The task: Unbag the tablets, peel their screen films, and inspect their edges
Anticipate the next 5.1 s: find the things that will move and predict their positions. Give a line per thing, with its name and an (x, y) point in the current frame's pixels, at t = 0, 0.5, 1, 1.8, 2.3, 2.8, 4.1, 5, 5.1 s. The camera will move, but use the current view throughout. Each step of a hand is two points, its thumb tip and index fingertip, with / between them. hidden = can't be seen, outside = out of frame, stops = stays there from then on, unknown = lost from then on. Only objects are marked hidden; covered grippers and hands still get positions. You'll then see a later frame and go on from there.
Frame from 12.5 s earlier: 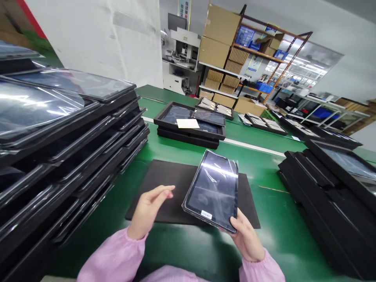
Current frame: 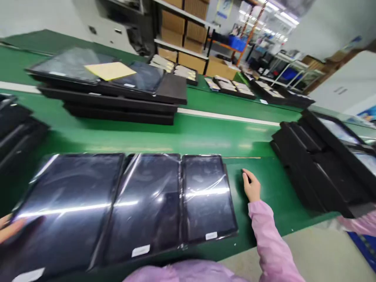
black-screen tablet: hidden (52, 213) (75, 198) (80, 203) (81, 198) hidden (69, 198) (68, 200) (61, 201)
black-screen tablet: (208, 197) (212, 188) (195, 189) stops
clear screen film with label: hidden (71, 207) (91, 194) (69, 205) (38, 222) outside (79, 210) (27, 199) (69, 196)
clear screen film with label: (208, 197) (212, 188) (195, 189) stops
right hand: (242, 169)/(239, 167) (216, 193)/(219, 182) (190, 165)/(203, 145) (58, 168)/(53, 176) unknown

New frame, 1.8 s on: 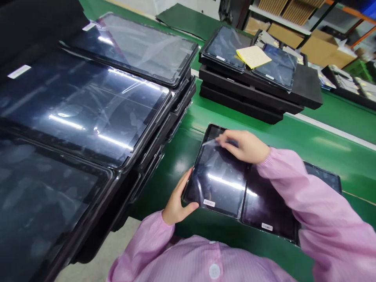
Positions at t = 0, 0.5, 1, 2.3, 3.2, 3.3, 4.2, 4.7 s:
clear screen film with label: (220, 172) (223, 182) (228, 196) (216, 175) (195, 155) (203, 159) (216, 167) (215, 167)
clear screen film with label: (271, 202) (271, 202) (271, 202) (271, 202) (271, 202) (271, 202) (271, 202) (272, 189)

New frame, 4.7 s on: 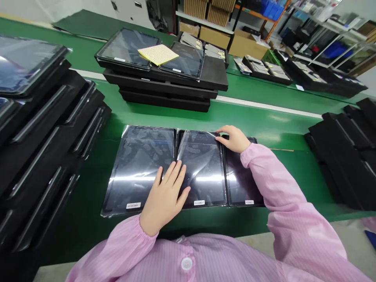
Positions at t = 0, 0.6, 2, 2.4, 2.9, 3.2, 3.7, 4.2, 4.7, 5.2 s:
clear screen film with label: (201, 168) (221, 208) (203, 165) stops
clear screen film with label: (242, 176) (242, 176) (242, 176) (242, 176) (242, 176) (242, 176) (247, 170) (259, 207) (268, 167) (246, 166)
left hand: (186, 186)/(186, 166) (178, 195)/(169, 166) (189, 183)/(197, 167) (226, 195)/(223, 173) (228, 197)/(223, 172) (227, 196)/(226, 174) (234, 203)/(234, 190) (231, 210)/(233, 200) (221, 195)/(227, 183) (216, 193)/(227, 183)
right hand: (217, 137)/(213, 136) (266, 214)/(281, 224) (218, 131)/(213, 125) (224, 146)/(213, 145) (203, 136)/(193, 133) (202, 131)/(193, 127) (250, 143)/(246, 139) (308, 227)/(320, 243) (284, 148)/(278, 150) (252, 134)/(246, 127)

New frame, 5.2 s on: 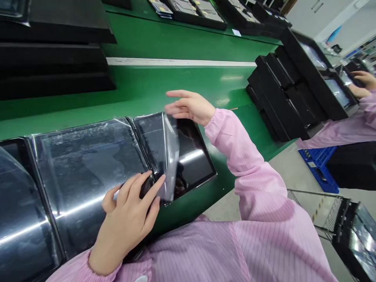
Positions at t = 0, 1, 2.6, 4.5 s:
black-screen tablet: (21, 215) (21, 215) outside (125, 139)
black-screen tablet: (176, 155) (181, 152) (117, 181) outside
clear screen film with label: (19, 215) (19, 215) outside (128, 141)
clear screen film with label: (162, 157) (172, 164) (48, 238) hidden
left hand: (151, 197)/(163, 178) (181, 193)/(184, 173) unknown
right hand: (179, 105)/(169, 96) (197, 138)/(199, 136) (122, 144)/(137, 141) (90, 134)/(127, 128)

